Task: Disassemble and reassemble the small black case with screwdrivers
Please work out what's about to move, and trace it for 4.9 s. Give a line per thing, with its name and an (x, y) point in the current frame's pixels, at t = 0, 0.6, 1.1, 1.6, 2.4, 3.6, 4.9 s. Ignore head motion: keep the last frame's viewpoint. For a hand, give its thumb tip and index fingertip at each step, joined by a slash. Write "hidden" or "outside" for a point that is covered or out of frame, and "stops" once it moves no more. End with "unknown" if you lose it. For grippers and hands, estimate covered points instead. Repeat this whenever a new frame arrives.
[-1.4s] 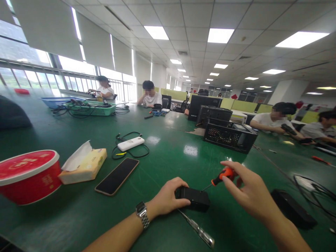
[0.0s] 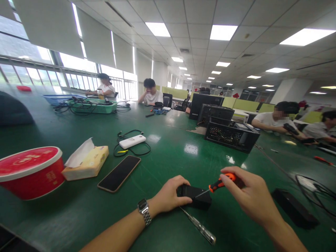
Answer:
right hand: (223, 177)/(222, 176) (223, 179)/(220, 173) (225, 182)/(220, 173) (223, 183)/(221, 174) (224, 184)/(220, 174) stops

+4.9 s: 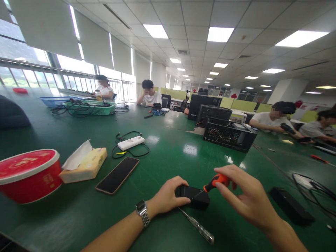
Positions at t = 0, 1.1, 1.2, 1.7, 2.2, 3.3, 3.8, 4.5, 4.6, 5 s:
small black case: (195, 197) (193, 199) (194, 200) (192, 196) (190, 193) stops
orange and black screwdriver: (211, 185) (217, 191) stops
clear-handled tester screwdriver: (199, 228) (199, 228) (199, 228) (213, 215) (213, 214) (202, 208) (206, 209) (202, 219) (205, 223) (208, 221)
left hand: (190, 202)/(189, 189) (190, 201)/(189, 189) (190, 201)/(189, 189) (190, 198)/(187, 187) (189, 196)/(185, 186) (188, 196)/(185, 187) (189, 197)/(185, 186) (189, 195)/(186, 183) (190, 196)/(187, 184) (190, 198)/(187, 186)
right hand: (221, 186)/(216, 176) (224, 202)/(226, 206) (212, 223)/(218, 225) (225, 225)/(237, 235) (226, 222)/(237, 233) (206, 221)/(211, 234) (213, 216)/(217, 228) (215, 232)/(218, 238) (220, 230)/(219, 233) (213, 215)/(212, 206)

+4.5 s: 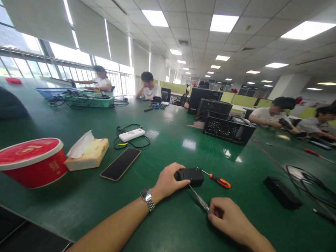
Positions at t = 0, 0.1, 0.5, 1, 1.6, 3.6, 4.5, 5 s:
small black case: (191, 176) (190, 177) (191, 178) (197, 182) (257, 174) (266, 175) stops
small black case: (282, 193) (282, 193) (282, 193) (282, 193) (282, 193) hidden (202, 183) (200, 184)
left hand: (189, 182)/(186, 172) (189, 183)/(187, 172) (190, 185)/(187, 174) (194, 189)/(193, 177) (190, 182)/(190, 169) (190, 186)/(191, 179) (190, 188)/(193, 173) (193, 189)/(195, 170)
right hand: (212, 214)/(214, 219) (216, 212)/(216, 215) (210, 199)/(210, 192) (204, 189)/(204, 172) (253, 173)/(266, 178) unknown

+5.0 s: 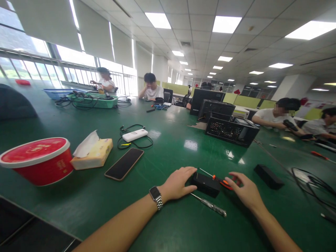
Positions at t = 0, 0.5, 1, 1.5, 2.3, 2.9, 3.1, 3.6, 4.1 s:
small black case: (205, 185) (204, 185) (205, 185) (205, 185) (204, 181) (206, 175) (206, 175) (208, 178) (208, 175)
orange and black screwdriver: (221, 181) (238, 179) (242, 179) (240, 181) (232, 168) (227, 158) (226, 155) (227, 154) (227, 153)
left hand: (196, 190)/(198, 171) (196, 190)/(196, 178) stops
right hand: (228, 181)/(229, 177) (248, 176)/(242, 177) (253, 175)/(249, 177) (251, 176)/(248, 178) (236, 165)/(238, 166) (224, 159)/(227, 158) (226, 158)/(226, 153) (226, 155)/(222, 149) (224, 153)/(221, 150)

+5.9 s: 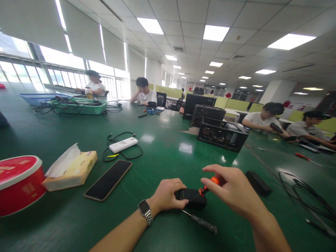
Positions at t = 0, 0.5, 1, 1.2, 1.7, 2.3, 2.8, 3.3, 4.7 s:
orange and black screwdriver: (206, 188) (203, 181) (206, 189) (206, 188) (203, 184) (206, 189) (203, 185) (204, 186) (206, 189)

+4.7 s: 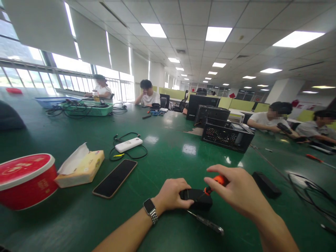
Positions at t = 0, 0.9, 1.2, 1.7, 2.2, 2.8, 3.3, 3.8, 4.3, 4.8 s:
orange and black screwdriver: (211, 187) (207, 180) (208, 182) (208, 181) (208, 180) (209, 180) (210, 183) (209, 179) (212, 184) (211, 182)

